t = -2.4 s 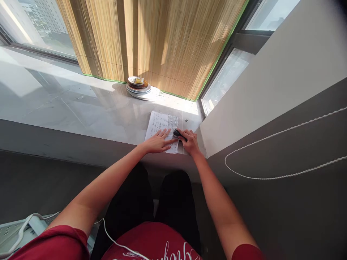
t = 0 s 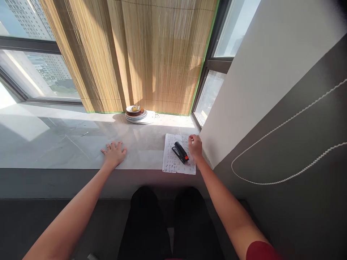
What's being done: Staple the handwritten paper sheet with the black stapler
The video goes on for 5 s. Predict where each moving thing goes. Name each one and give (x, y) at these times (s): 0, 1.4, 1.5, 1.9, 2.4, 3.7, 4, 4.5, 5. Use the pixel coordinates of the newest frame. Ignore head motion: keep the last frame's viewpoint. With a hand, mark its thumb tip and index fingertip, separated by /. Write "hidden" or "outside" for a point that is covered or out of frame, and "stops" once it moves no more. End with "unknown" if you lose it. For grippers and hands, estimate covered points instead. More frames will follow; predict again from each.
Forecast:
handwritten paper sheet: (179, 154) (152, 154) (156, 153) (164, 153) stops
right hand: (189, 138)/(187, 138) (153, 137)/(153, 132) (159, 137)/(160, 132) (168, 138)/(167, 131) (174, 144)/(171, 139) (176, 141)/(175, 141) stops

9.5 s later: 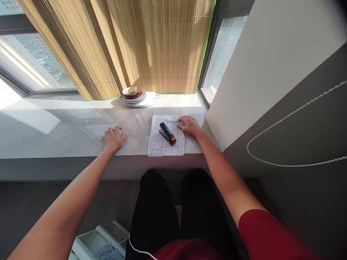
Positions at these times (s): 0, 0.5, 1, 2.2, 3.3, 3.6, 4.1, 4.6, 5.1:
black stapler: (168, 134) (168, 134) (168, 134) (168, 133) (167, 134) (168, 134) (164, 132) (149, 130) (152, 130)
left hand: (123, 132)/(121, 129) (124, 133)/(121, 129) (125, 133)/(126, 130) (160, 141)/(159, 132) (159, 141)/(155, 128) (159, 141)/(154, 128) (154, 135)/(148, 123) (141, 128)/(141, 128) (142, 131)/(142, 128)
right hand: (178, 126)/(177, 121) (181, 124)/(179, 122) (181, 124)/(179, 121) (173, 137)/(170, 130) (178, 133)/(177, 136) (177, 132)/(176, 134) (166, 134)/(164, 130) (151, 136)/(143, 134) (152, 137)/(145, 136)

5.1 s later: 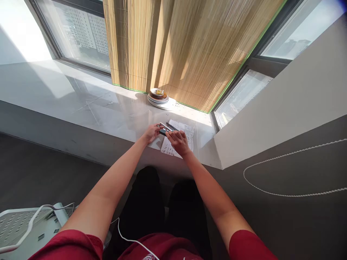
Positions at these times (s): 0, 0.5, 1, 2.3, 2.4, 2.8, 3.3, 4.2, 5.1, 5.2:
black stapler: (169, 131) (181, 138) hidden (181, 139) (181, 139) (181, 139) (181, 139) (181, 139) (180, 132) (180, 132)
left hand: (162, 128)/(162, 126) (163, 126)/(164, 127) (169, 134)/(170, 134) (167, 130)/(167, 132) (167, 130)/(167, 132) (167, 119)/(169, 118) (166, 118)/(167, 117) (172, 116)/(174, 117) (178, 113)/(177, 112) (178, 113)/(178, 113)
right hand: (170, 137)/(164, 134) (181, 138)/(183, 136) (169, 132)/(164, 130) (198, 132)/(198, 134) (198, 132)/(197, 134) (198, 132)/(197, 134) (198, 132)/(197, 134) (198, 132)/(197, 135) (178, 132)/(177, 126) (178, 132)/(178, 126)

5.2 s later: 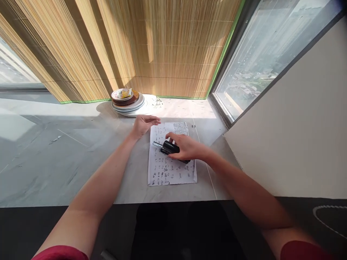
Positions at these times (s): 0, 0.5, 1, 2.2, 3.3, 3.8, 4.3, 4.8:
black stapler: (173, 150) (182, 127) (178, 129) (181, 128) (184, 126) (180, 128) (178, 132) (193, 120)
handwritten paper sheet: (171, 154) (171, 154) (171, 154) (171, 154) (171, 154) (171, 154) (171, 154) (174, 146)
left hand: (161, 122)/(161, 119) (168, 125)/(166, 113) (174, 133)/(174, 119) (174, 133)/(174, 123) (173, 132)/(170, 117) (175, 134)/(172, 119) (176, 139)/(172, 126) (176, 137)/(178, 129)
right hand: (169, 156)/(166, 144) (185, 130)/(178, 123) (181, 132)/(173, 124) (182, 130)/(175, 125) (182, 128)/(178, 123) (178, 132)/(173, 127) (174, 137)/(171, 132) (192, 122)/(187, 116)

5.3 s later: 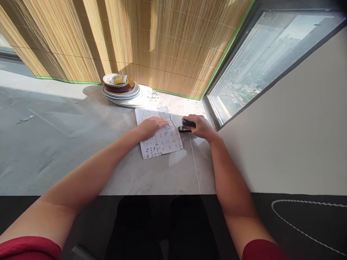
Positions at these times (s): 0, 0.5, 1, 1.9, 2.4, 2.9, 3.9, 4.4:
black stapler: (188, 126) (185, 127) (180, 128) (178, 129) (181, 130) (180, 128) (183, 129) (185, 129)
left hand: (163, 129)/(171, 127) (166, 141)/(179, 138) (168, 144)/(179, 139) (169, 144)/(177, 138) (169, 144)/(176, 140) unknown
right hand: (184, 128)/(182, 125) (177, 127)/(176, 124) (171, 129)/(171, 127) (170, 131)/(171, 130) (168, 127)/(167, 129) (178, 118)/(178, 126) (170, 122)/(171, 126) (177, 131)/(183, 130)

